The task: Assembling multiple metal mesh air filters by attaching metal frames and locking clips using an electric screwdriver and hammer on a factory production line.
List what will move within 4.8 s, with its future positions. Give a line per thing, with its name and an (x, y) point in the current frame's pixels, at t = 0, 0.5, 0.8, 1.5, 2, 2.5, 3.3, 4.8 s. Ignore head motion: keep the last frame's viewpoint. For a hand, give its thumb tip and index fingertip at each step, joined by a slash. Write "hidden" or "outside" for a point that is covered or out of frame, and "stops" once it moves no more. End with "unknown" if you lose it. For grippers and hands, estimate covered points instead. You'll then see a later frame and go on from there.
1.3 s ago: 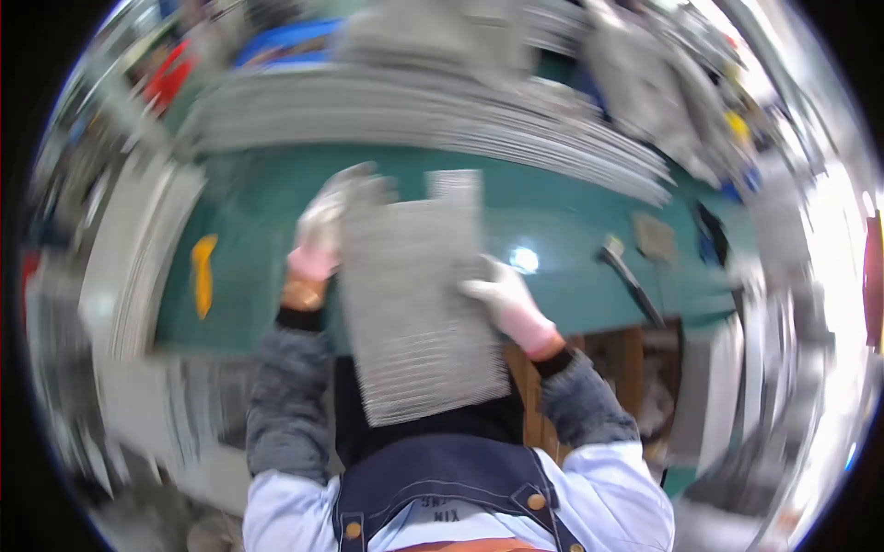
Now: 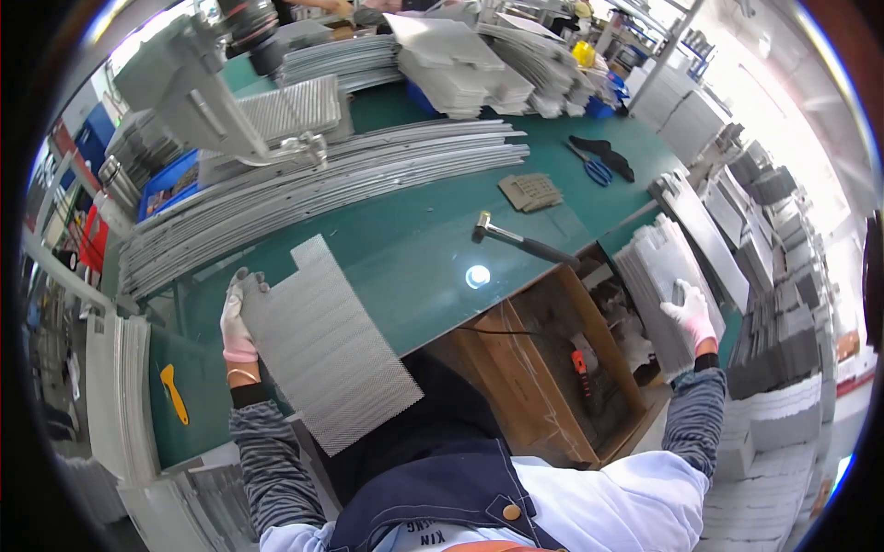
notched metal mesh sheet: (329, 352) (332, 350) (321, 351) (323, 350) (310, 341) (331, 385) (376, 403) (361, 411)
notched metal mesh sheet: (668, 283) (684, 284) (778, 219) (328, 347) (315, 339) (336, 382) (376, 404) (366, 411)
left hand: (236, 285)/(244, 270) (239, 286)/(248, 270) (231, 291)/(240, 273) (220, 287)/(249, 270) (215, 281)/(232, 264) (222, 324)/(236, 302) (348, 364)/(345, 362) (341, 349)/(351, 308)
right hand: (664, 310)/(682, 281) (693, 294)/(692, 281) (786, 245)/(795, 231) (366, 307)/(359, 296) (364, 313)/(369, 275) (424, 410)/(415, 401) (372, 331)/(365, 326) (339, 287)/(329, 282)

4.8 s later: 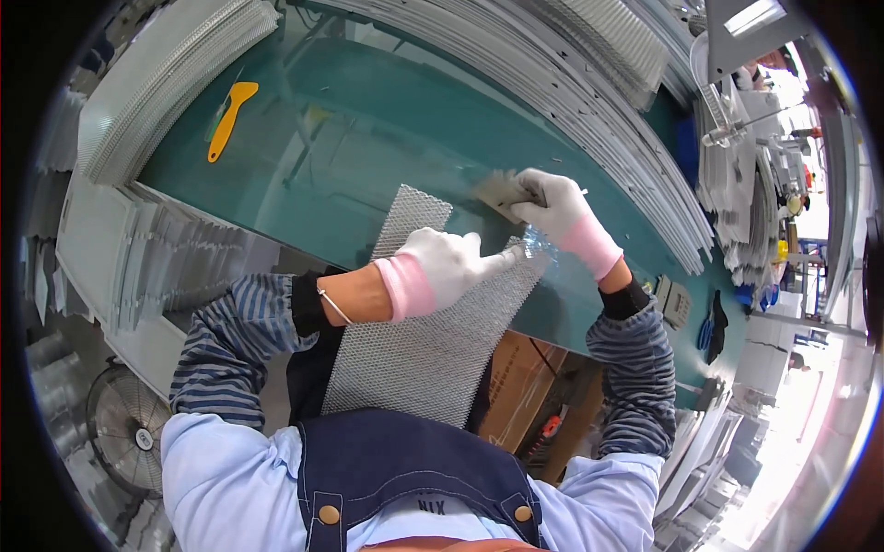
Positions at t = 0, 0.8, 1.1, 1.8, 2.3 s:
notched metal mesh sheet: (421, 338) (428, 332) (435, 332) (431, 331) (417, 315)
notched metal mesh sheet: (421, 338) (428, 332) (435, 332) (431, 331) (417, 315)
grey locking clip: (503, 195) (490, 225) (486, 234) (468, 239) (482, 243)
left hand: (464, 265)/(519, 247) (444, 235)/(447, 220) (440, 225)/(441, 221) (455, 219)/(463, 210) (411, 193)/(422, 198)
right hand: (519, 210)/(513, 193) (510, 234)/(496, 213) (507, 240)/(492, 219) (472, 274)/(476, 260) (532, 164)/(524, 149)

